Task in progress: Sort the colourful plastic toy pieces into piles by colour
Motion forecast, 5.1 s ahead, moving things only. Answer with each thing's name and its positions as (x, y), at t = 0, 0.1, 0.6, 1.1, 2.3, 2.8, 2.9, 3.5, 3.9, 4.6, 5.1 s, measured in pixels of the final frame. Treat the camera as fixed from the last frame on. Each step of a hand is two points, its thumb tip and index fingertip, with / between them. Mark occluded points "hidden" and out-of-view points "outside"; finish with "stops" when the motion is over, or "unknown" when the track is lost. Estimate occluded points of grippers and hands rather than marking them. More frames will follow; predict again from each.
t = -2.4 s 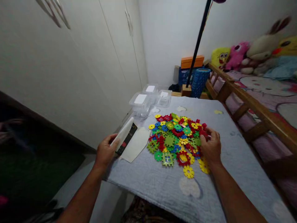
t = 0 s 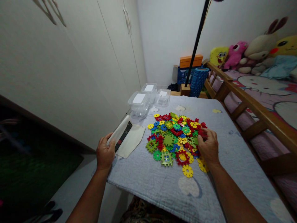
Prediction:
white folded cloth cover: (123, 135) (123, 135) (123, 135) (124, 136) (124, 135) (123, 135) (123, 135) (125, 134) (127, 135) (131, 136) (131, 135)
left hand: (113, 139)/(113, 134) (113, 140)/(113, 134) (114, 142)/(114, 134) (114, 142)/(115, 135) (114, 142)/(115, 135) (114, 142)/(114, 135) (113, 141)/(114, 134) (117, 143)/(119, 136) (121, 145)/(124, 137) (123, 151)/(133, 144) (126, 153)/(136, 146)

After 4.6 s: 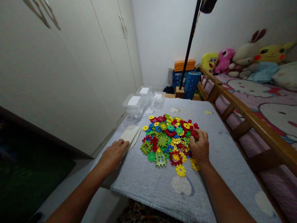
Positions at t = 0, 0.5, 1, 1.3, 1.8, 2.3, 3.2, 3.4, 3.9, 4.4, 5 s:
white folded cloth cover: (126, 139) (126, 138) (127, 137) (126, 139) (116, 147) (118, 145) (121, 144) stops
left hand: (118, 153)/(129, 147) (121, 155)/(132, 149) (127, 150)/(131, 150) (122, 153)/(125, 154) (138, 140)/(142, 134) (137, 136)/(143, 131) (160, 159)/(157, 130) (164, 153)/(160, 127) (169, 128)/(163, 117) (157, 122)/(156, 119) (157, 122)/(158, 119)
right hand: (193, 136)/(192, 130) (192, 137)/(192, 131) (193, 136)/(192, 131) (193, 136)/(192, 131) (193, 137)/(193, 130) (194, 137)/(193, 131) (189, 135)/(195, 129) (181, 136)/(187, 127) (175, 132)/(172, 124) (178, 118)/(180, 114) (165, 134)/(162, 128)

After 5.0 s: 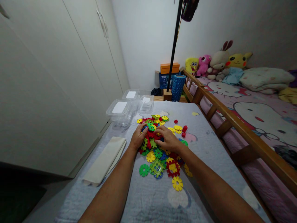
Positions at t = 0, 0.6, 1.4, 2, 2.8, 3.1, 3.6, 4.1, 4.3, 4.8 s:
left hand: (147, 128)/(148, 125) (143, 126)/(144, 124) (139, 125)/(139, 122) (136, 125)/(137, 122) (142, 126)/(145, 127) (143, 127)/(145, 127) stops
right hand: (156, 141)/(153, 135) (168, 123)/(171, 118) (148, 126)/(150, 124) (140, 131)/(139, 131) (153, 184)/(147, 158) (155, 151)/(151, 140) (170, 164)/(172, 141) (178, 148)/(177, 150) (170, 163)/(170, 154) (173, 156)/(169, 153)

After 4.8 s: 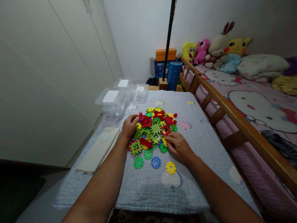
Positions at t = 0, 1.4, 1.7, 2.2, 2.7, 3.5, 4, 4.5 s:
yellow snowflake disc: (165, 141) (179, 127) (191, 120) (191, 120) (192, 121) (192, 121) (192, 121) hidden
yellow snowflake disc: hidden hidden hidden hidden (171, 116) (172, 114) (192, 120) (193, 120)
right hand: (168, 143)/(163, 141) (180, 125)/(180, 125) (194, 118)/(193, 118) (191, 119)/(189, 117) (177, 119)/(171, 117) (175, 114)/(173, 114) (197, 119)/(195, 119) (172, 123)/(169, 121)

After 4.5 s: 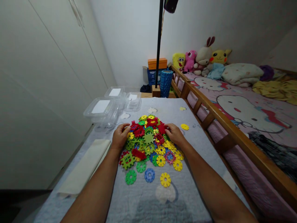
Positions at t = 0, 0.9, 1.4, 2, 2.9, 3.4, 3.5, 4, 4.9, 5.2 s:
yellow snowflake disc: hidden hidden hidden hidden (171, 129) (185, 126) stops
left hand: (130, 127)/(130, 125) (131, 127)/(131, 126) (131, 127)/(131, 126) (132, 128)/(131, 126) (132, 128)/(131, 126) (131, 128)/(131, 126) (131, 128)/(131, 127) (130, 129)/(130, 128) (132, 127)/(132, 127) (138, 160)/(131, 131)
right hand: (166, 130)/(162, 128) (169, 129)/(164, 121) (165, 131)/(160, 123) (164, 130)/(160, 130) (170, 126)/(170, 126) (186, 123)/(186, 123) (186, 123)/(187, 124) (170, 132)/(170, 131) (160, 150)/(161, 133) (157, 141)/(159, 128)

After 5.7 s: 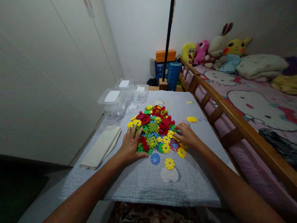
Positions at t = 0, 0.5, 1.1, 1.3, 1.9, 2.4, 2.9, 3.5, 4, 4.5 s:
yellow snowflake disc: (171, 134) (172, 134) (192, 119) (191, 118) (192, 119) (192, 119) (192, 119) hidden hidden hidden
yellow snowflake disc: hidden hidden (171, 134) (171, 134) (171, 133) (186, 119) (200, 118) (193, 119) stops
left hand: (148, 155)/(143, 129) (153, 137)/(146, 118) (141, 125)/(140, 121) stops
right hand: (172, 134)/(173, 131) (175, 133)/(173, 132) (195, 118)/(197, 119) (193, 118)/(194, 119) (171, 133)/(172, 131) (188, 118)/(189, 119) (202, 118)/(202, 117) (198, 120)/(197, 119) (197, 121)/(193, 119) (170, 136)/(169, 130)

